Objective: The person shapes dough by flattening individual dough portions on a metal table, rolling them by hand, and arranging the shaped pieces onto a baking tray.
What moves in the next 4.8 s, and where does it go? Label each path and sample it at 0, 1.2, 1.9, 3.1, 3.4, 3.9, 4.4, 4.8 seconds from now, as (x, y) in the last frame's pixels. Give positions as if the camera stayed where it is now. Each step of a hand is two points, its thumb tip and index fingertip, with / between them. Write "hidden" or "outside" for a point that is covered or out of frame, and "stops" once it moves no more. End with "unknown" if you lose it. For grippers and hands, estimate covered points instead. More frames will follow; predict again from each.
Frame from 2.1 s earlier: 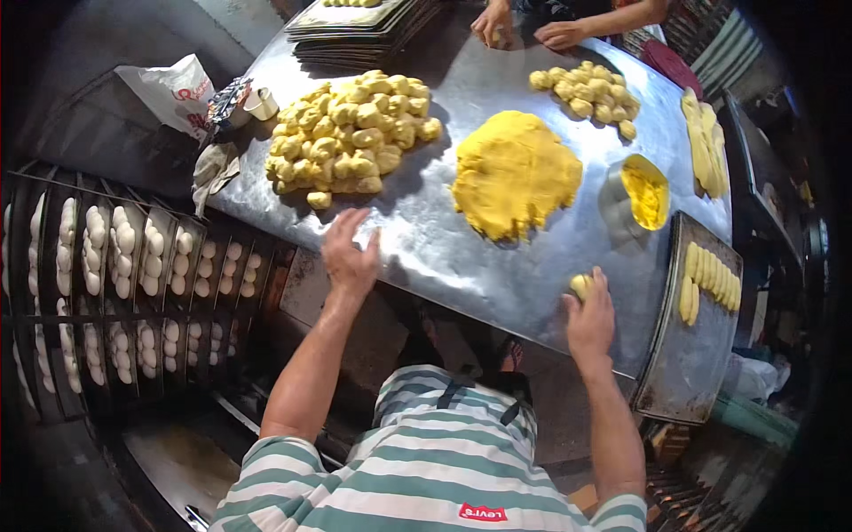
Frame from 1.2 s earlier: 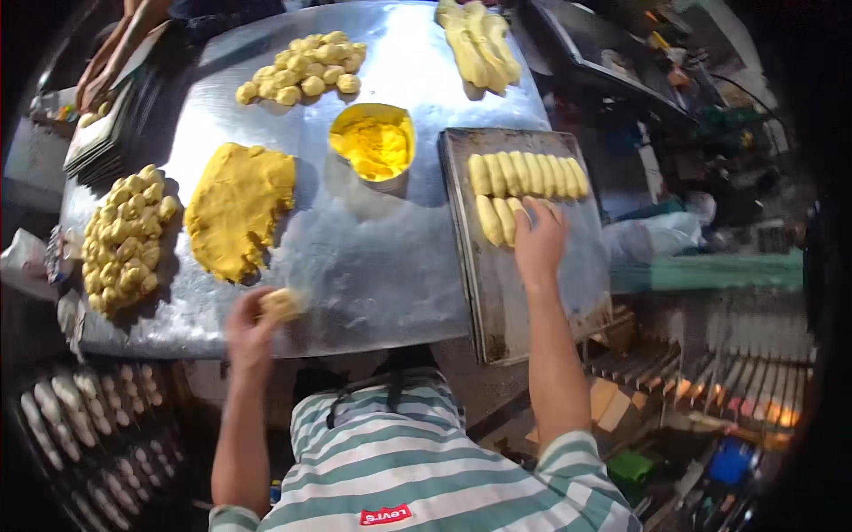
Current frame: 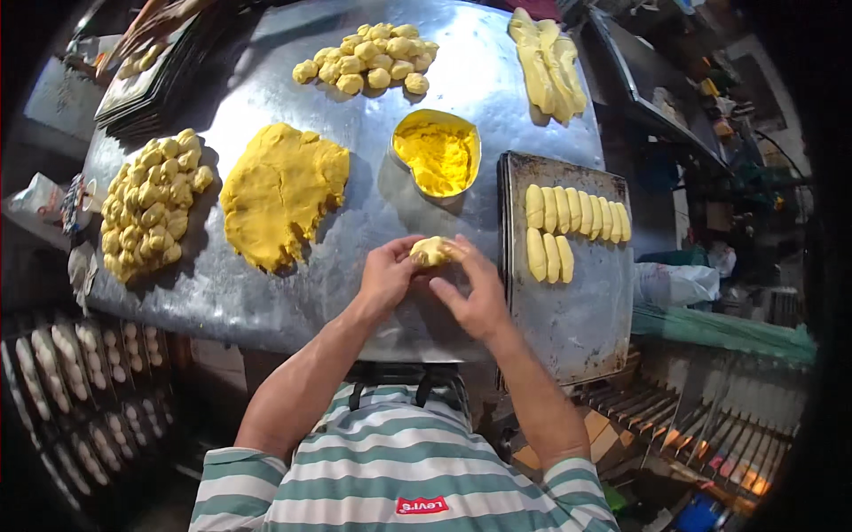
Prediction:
pale yellow dough piece: (430, 251) (419, 259) (420, 260) (422, 259) (423, 260) (398, 259) (420, 261) (371, 274)
left hand: (423, 251)/(426, 240) (404, 251)/(383, 219) (254, 292)/(225, 261) (399, 296)/(420, 262) (394, 330)/(391, 271) (360, 324)/(352, 281) (170, 245)/(162, 235) (175, 234)/(159, 225)
right hand: (433, 285)/(446, 246) (380, 336)/(374, 268) (325, 241)/(324, 221) (447, 262)/(471, 236) (438, 254)/(468, 228) (406, 261)/(432, 230) (432, 255)/(463, 236) (360, 285)/(394, 259)

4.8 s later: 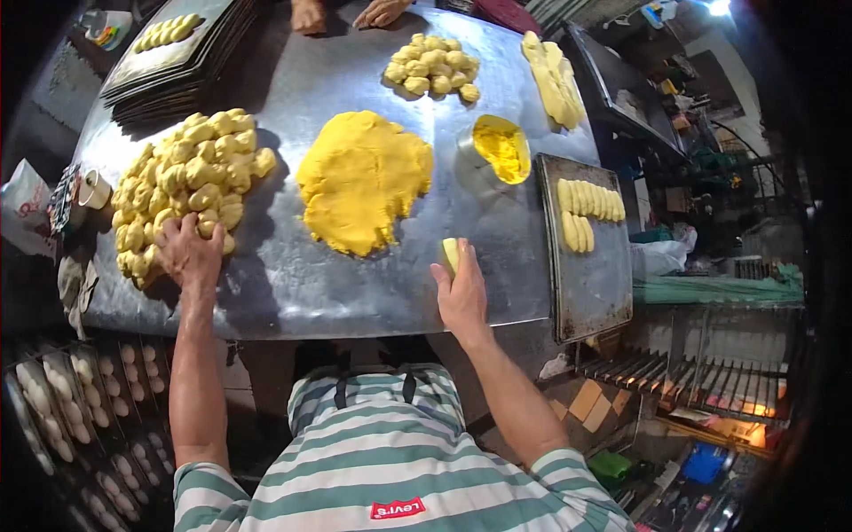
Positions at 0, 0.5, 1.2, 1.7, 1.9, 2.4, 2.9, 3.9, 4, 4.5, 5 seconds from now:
pale yellow dough piece: (453, 254) (605, 235) (598, 237) stops
pale yellow dough piece: (180, 239) (249, 242) (464, 239) (464, 237) (513, 234) (505, 240) (499, 248) stops
left hand: (214, 226)/(191, 216) (231, 247)/(222, 227) (440, 250)/(445, 238) (447, 256)/(443, 232) (482, 243)/(477, 229) (474, 242)/(469, 235) (479, 250)/(469, 241) (407, 275)/(397, 239) (357, 280)/(349, 245) (421, 269)/(433, 241) (480, 252)/(480, 239)
right hand: (435, 268)/(463, 242) (601, 234)/(603, 230) (467, 253)/(461, 233) (499, 201)/(505, 187) (511, 241)/(517, 215) (483, 287)/(492, 239) (469, 309)/(476, 249) (410, 212)/(408, 194) (410, 214)/(410, 197) (487, 268)/(503, 240) (490, 271)/(499, 249)

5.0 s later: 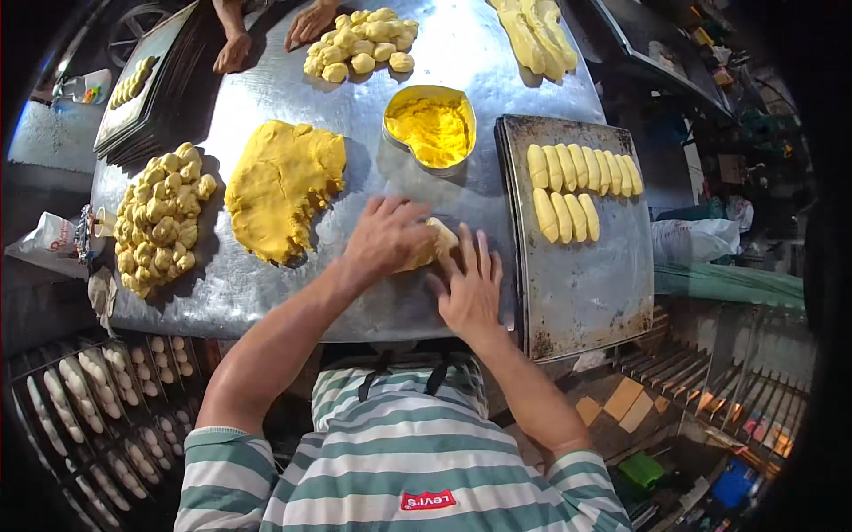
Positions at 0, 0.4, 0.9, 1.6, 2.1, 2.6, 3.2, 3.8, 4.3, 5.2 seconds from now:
pale yellow dough piece: (429, 245) (411, 251) (397, 253) (388, 263) (446, 255) (615, 218) (604, 219) stops
pale yellow dough piece: hidden hidden hidden hidden hidden hidden (140, 230) (209, 243) (439, 234) (429, 245)
left hand: (424, 247)/(428, 231) (411, 307)/(396, 249) (399, 312)/(376, 259) (267, 332)/(259, 311) (264, 318)/(255, 297) (266, 309)/(257, 290) (158, 223)/(148, 215) (219, 251)/(207, 224) (431, 236)/(435, 226) (411, 249)/(408, 246)
right hand: (438, 269)/(449, 241) (423, 254)/(438, 220) (416, 248)/(433, 210) (407, 253)/(428, 226) (462, 250)/(467, 236) (614, 212)/(616, 204) (470, 199)/(476, 181) (434, 179)/(445, 164) (445, 279)/(447, 233) (420, 306)/(437, 234)

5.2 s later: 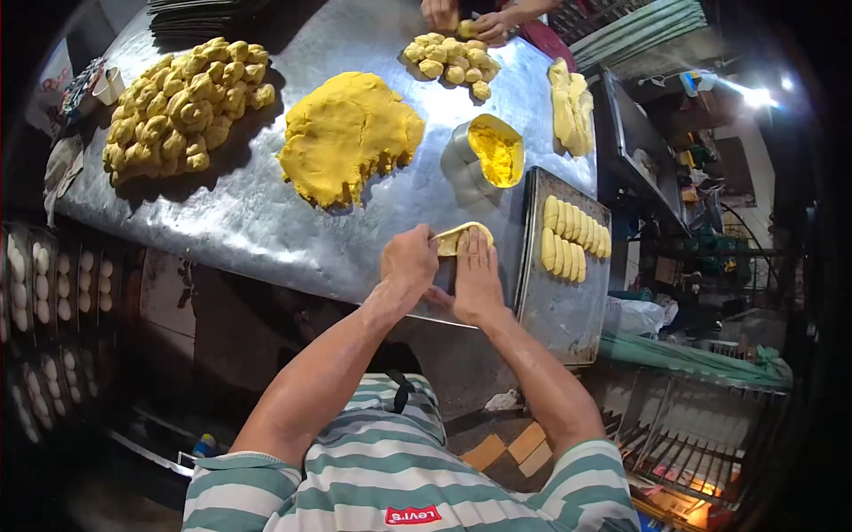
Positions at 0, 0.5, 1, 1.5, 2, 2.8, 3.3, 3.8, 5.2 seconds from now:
pale yellow dough piece: (461, 239) (456, 237) (450, 236) (448, 237) (442, 243) (436, 242) (428, 239) (428, 240) (589, 265)
pale yellow dough piece: hidden hidden hidden hidden hidden hidden hidden (140, 135) (393, 211)
left hand: (435, 240)/(427, 237) (419, 229)/(404, 188) (274, 240)/(262, 199) (318, 224)/(329, 185) (458, 236)/(462, 232) (408, 296)/(409, 236) (329, 256)/(329, 218) (144, 127)/(142, 125) (383, 221)/(390, 214)
right hand: (421, 294)/(455, 235) (451, 254)/(468, 220) (351, 204)/(354, 188) (436, 255)/(452, 239) (454, 264)/(474, 248) (443, 244)/(469, 222) (430, 239)/(455, 215) (419, 242)/(450, 226) (492, 205)/(504, 190)

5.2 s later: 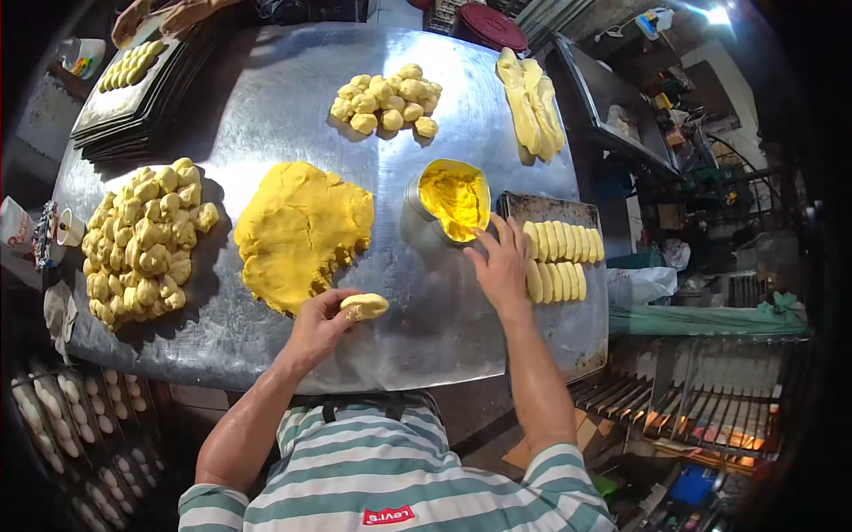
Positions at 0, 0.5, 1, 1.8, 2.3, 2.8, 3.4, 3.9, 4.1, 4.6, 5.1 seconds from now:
pale yellow dough piece: (363, 306) (440, 299) (450, 299) (436, 304) (438, 303) (431, 308) (431, 308) (442, 304) (435, 305) stops
pinch of deep yellow filling: hidden hidden hidden hidden hidden (324, 294) (355, 318) (447, 295) hidden hidden hidden
left hand: (360, 307)/(365, 296) (420, 301)/(421, 286) (421, 297)/(421, 290) (414, 308)/(409, 303) (400, 292)/(377, 260) (296, 329)/(287, 301) (279, 314)/(263, 284) (432, 288)/(448, 272) (410, 288)/(419, 275) (211, 328)/(208, 311) (416, 305)/(427, 292)
right hand: (467, 251)/(476, 232) (452, 304)/(459, 272) (433, 337)/(435, 299) (413, 353)/(433, 294) (436, 327)/(453, 275) (331, 304)/(328, 291) (358, 327)/(360, 314) (459, 311)/(467, 290) (442, 308)/(446, 290) (307, 320)/(312, 308) (444, 327)/(455, 306)

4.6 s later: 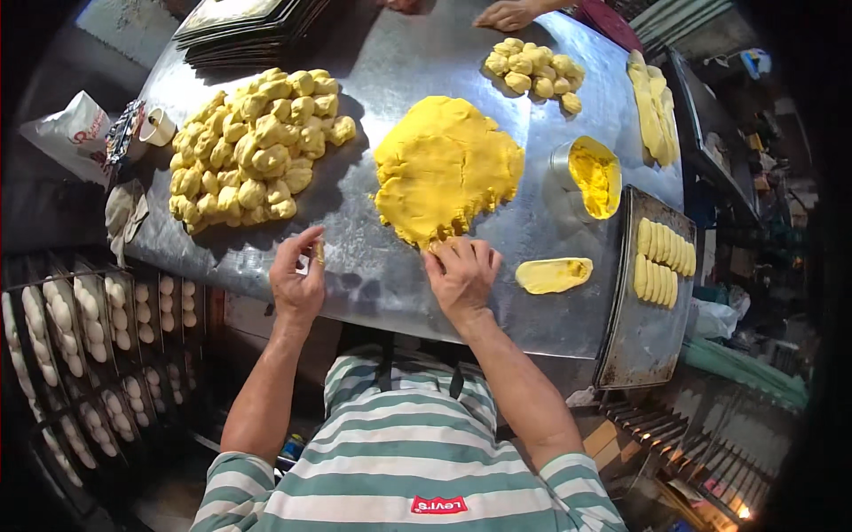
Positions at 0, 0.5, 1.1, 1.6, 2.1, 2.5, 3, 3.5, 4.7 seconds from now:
pale yellow dough piece: (554, 274) (556, 275) (547, 270) (542, 274) (533, 269) (524, 271) (523, 277) (521, 273) (674, 284)
left hand: (318, 249)/(320, 230) (537, 269)/(550, 259) (510, 325)/(525, 280) (504, 329)/(512, 277) (493, 332)/(503, 282) (383, 343)/(391, 313) (321, 334)/(328, 314) (334, 336)/(345, 319) (255, 264)/(250, 250)
right hand: (426, 261)/(434, 250) (551, 299)/(565, 282) (540, 279)/(561, 257) (546, 267)/(570, 248) (526, 266)/(550, 239) (528, 267)/(554, 242) (525, 272)/(554, 250) (522, 271)/(549, 251) (671, 276)/(676, 267)

